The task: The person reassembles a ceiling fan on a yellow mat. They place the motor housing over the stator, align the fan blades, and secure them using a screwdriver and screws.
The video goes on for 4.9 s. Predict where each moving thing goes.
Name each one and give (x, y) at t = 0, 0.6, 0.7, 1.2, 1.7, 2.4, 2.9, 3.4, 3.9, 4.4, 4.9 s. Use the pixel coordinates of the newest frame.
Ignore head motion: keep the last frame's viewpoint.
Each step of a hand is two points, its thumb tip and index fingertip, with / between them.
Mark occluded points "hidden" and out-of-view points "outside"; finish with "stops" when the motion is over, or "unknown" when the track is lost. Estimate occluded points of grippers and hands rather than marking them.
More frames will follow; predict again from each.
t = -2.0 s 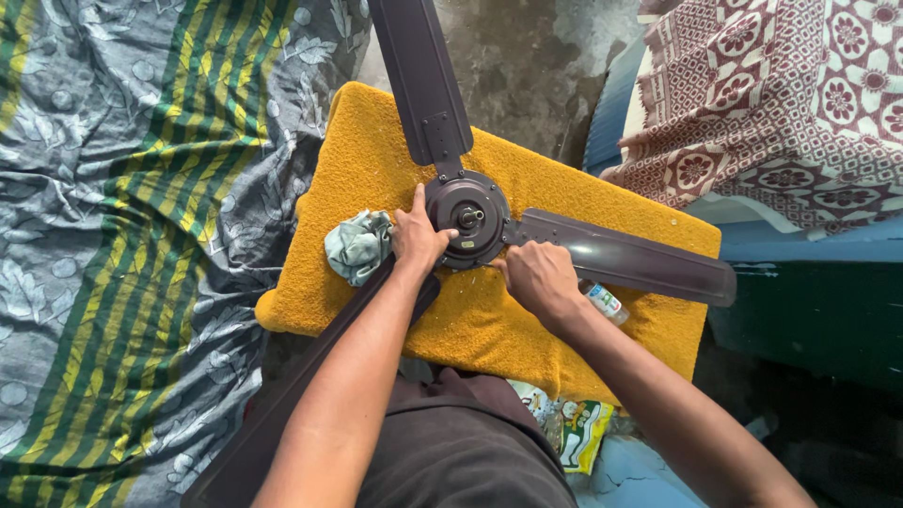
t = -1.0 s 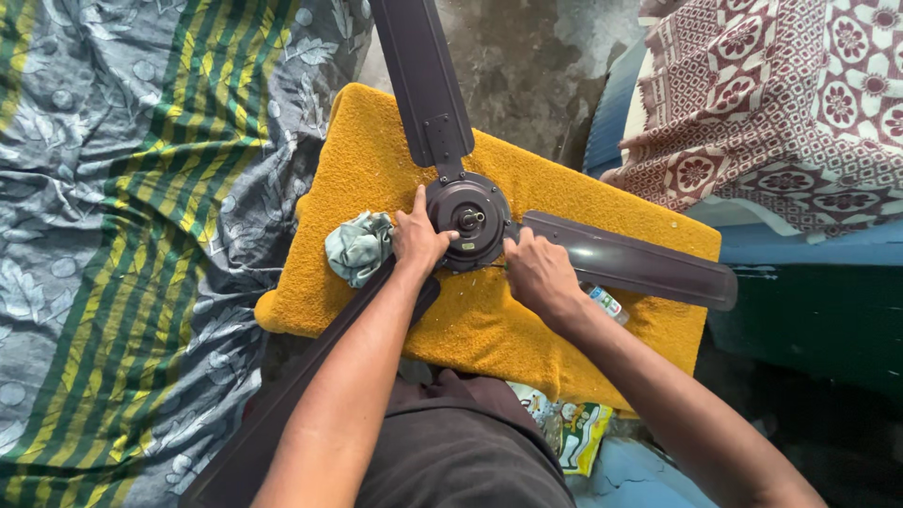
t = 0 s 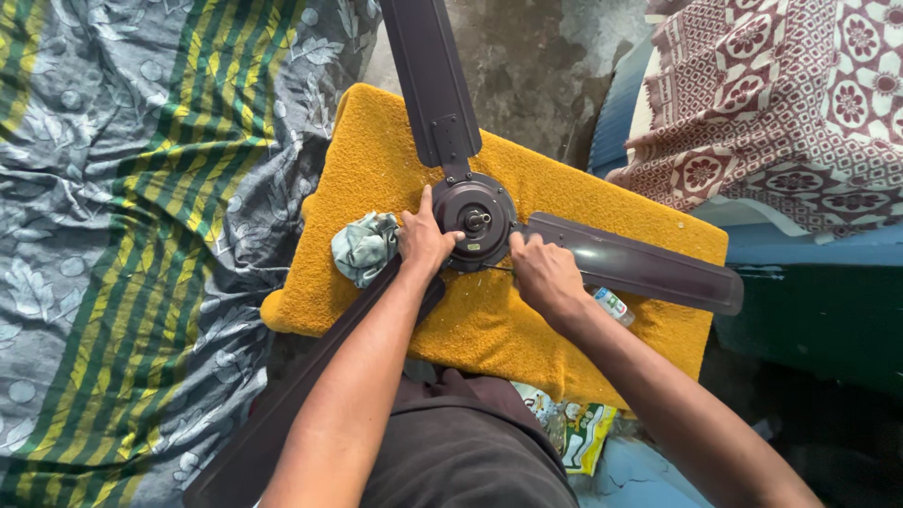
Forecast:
dark fan blade: (634, 265) (634, 265) (634, 265) (634, 265) (634, 265) (621, 264) (619, 259) (616, 276) (627, 304) stops
right hand: (508, 279)/(524, 257) (506, 271)/(527, 265) (511, 278)/(522, 258) (511, 264)/(522, 258) (503, 273)/(526, 275) (499, 272)/(515, 280) (509, 289)/(516, 288) (503, 290)/(513, 286) (518, 290)/(513, 278) (504, 288)/(505, 288) (507, 290)/(511, 282)

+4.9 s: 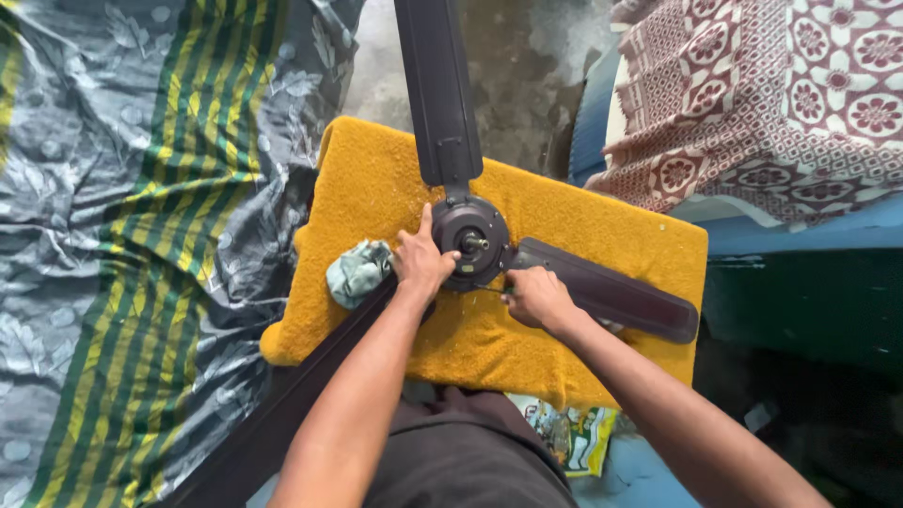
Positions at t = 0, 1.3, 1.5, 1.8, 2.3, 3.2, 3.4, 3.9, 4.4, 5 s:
green-handled screwdriver: (505, 292) (528, 284) (538, 268) (540, 268) (530, 256) (505, 251) (519, 251) (533, 268) (520, 276) (518, 270)
left hand: (456, 258)/(423, 202) (448, 258)/(419, 207) (459, 264)/(424, 205) (480, 274)/(423, 198) (475, 269)/(419, 195) (481, 267)/(428, 191) stops
right hand: (503, 298)/(506, 290) (531, 291)/(529, 283) (538, 275)/(536, 262) (540, 278)/(540, 263) (539, 262)/(529, 253) (521, 263)/(523, 261) (540, 264)/(517, 247) (533, 270)/(535, 267) (521, 275)/(522, 272) (516, 278)/(515, 266)

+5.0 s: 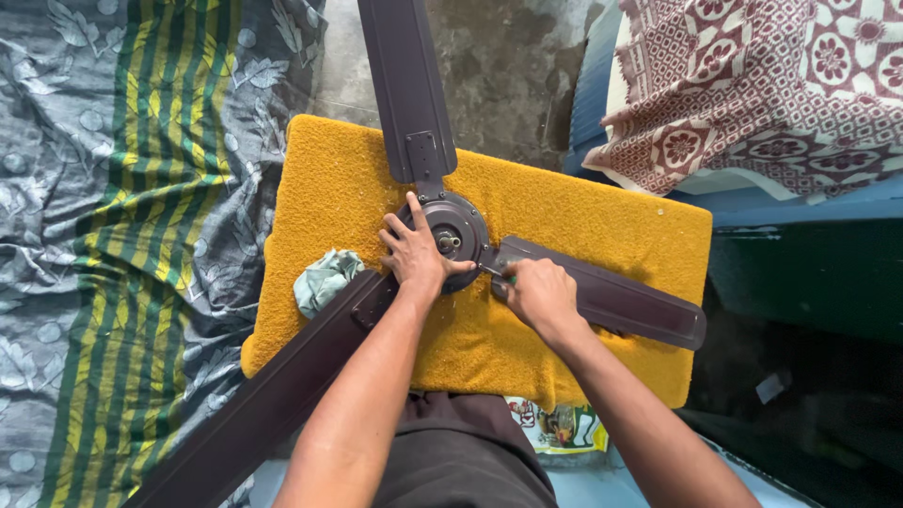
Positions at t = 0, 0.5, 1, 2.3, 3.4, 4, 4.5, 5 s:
green-handled screwdriver: (508, 278) (512, 277) (508, 278) (514, 277) (544, 232) (558, 231) stops
right hand: (506, 287)/(505, 273) (507, 284)/(507, 272) (504, 281)/(515, 279) (512, 279)/(532, 287) (548, 242)/(550, 229) (487, 253)/(495, 250) stops

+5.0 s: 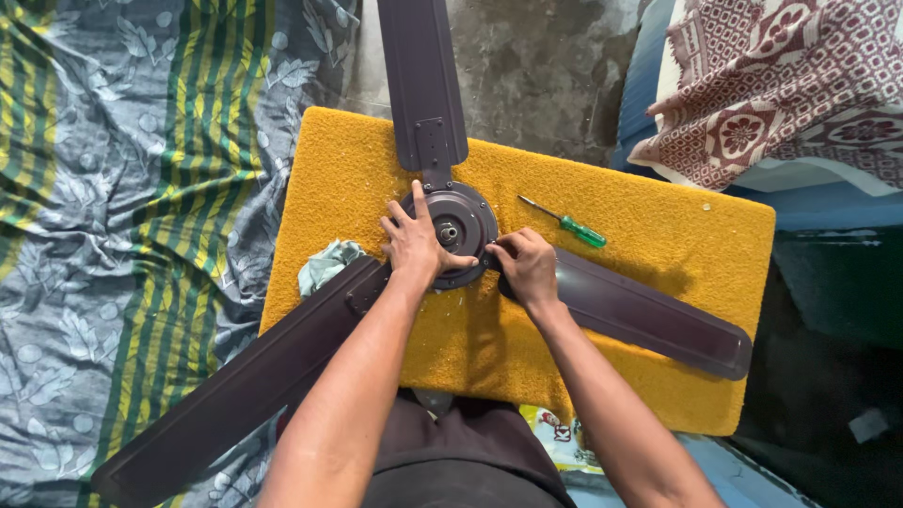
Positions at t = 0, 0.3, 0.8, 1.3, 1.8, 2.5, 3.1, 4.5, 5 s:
left hand: (473, 266)/(413, 182) (473, 267)/(414, 180) (474, 266)/(414, 180) (472, 267)/(412, 181) (472, 266)/(412, 180) (471, 265)/(412, 180) (471, 265)/(412, 180) (471, 266)/(409, 184) (467, 266)/(414, 212)
right hand: (491, 247)/(500, 244) (495, 243)/(500, 242) (493, 250)/(501, 244) (499, 244)/(495, 238) (494, 244)/(495, 239) (484, 265)/(491, 262) (483, 262)/(491, 258) (488, 247)/(499, 246) (493, 249)/(506, 247)

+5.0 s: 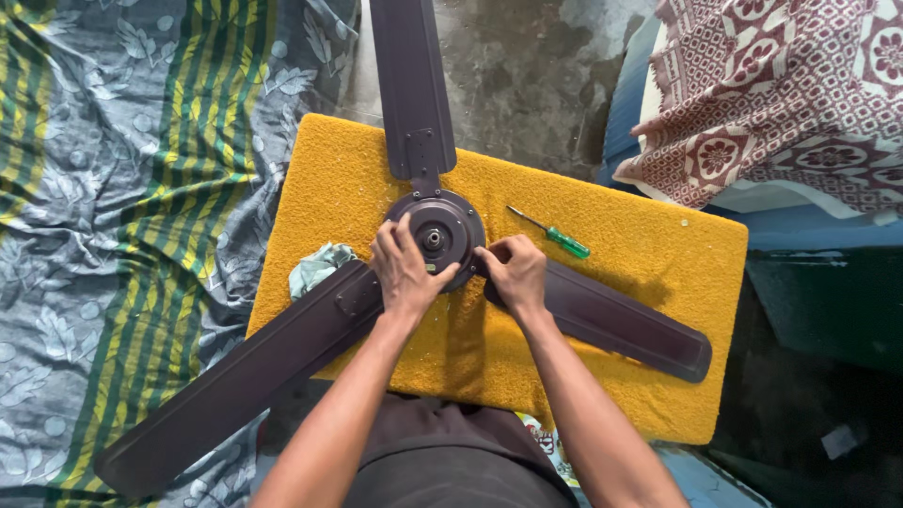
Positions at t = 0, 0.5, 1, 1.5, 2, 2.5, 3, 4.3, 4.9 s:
small metal screw: (478, 251) (477, 255) (480, 254) (481, 254) (477, 254) (476, 253) (479, 251) (478, 256) (494, 226)
left hand: (454, 269)/(405, 214) (485, 297)/(475, 302) (499, 285)/(507, 292) (487, 290)/(474, 289) (480, 276)/(480, 274) (477, 279)/(473, 275) (476, 280)/(476, 271) (481, 276)/(478, 276) (486, 276)/(483, 270)
right hand: (480, 252)/(492, 251) (482, 256)/(489, 251) (483, 257)/(490, 247) (484, 258)/(493, 249) (483, 258)/(490, 249) (487, 261)/(482, 244) (491, 264)/(486, 247) (486, 260)/(491, 249) (508, 245)/(506, 230)

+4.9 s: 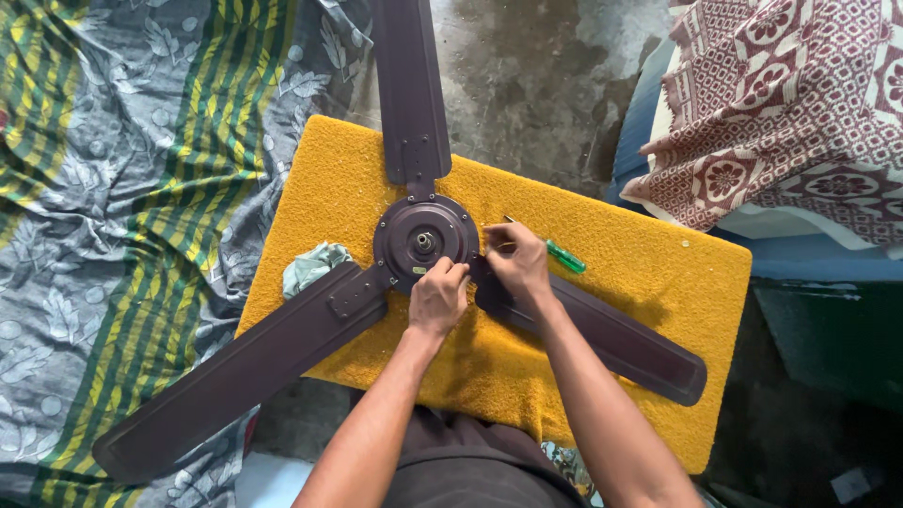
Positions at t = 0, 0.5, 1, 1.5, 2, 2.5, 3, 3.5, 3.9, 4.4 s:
small metal screw: (464, 270) (459, 270) (455, 268) (449, 262) (453, 262) (454, 269) (453, 278) (507, 259) hidden hidden
left hand: (468, 275)/(465, 269) (441, 257)/(388, 215) (441, 265)/(440, 215) (435, 264)/(435, 213) (436, 264)/(437, 213) (437, 263)/(440, 214) (438, 269)/(437, 217) (452, 278)/(410, 246) (507, 293)/(522, 298) (504, 303)/(503, 289)
right hand: (492, 246)/(491, 230) (460, 270)/(476, 264) (466, 278)/(457, 264) (460, 275)/(452, 260) (459, 270)/(454, 261) (454, 272)/(455, 266) (449, 281)/(460, 273) (507, 265)/(507, 257) (542, 261)/(545, 261) (509, 289)/(508, 280)

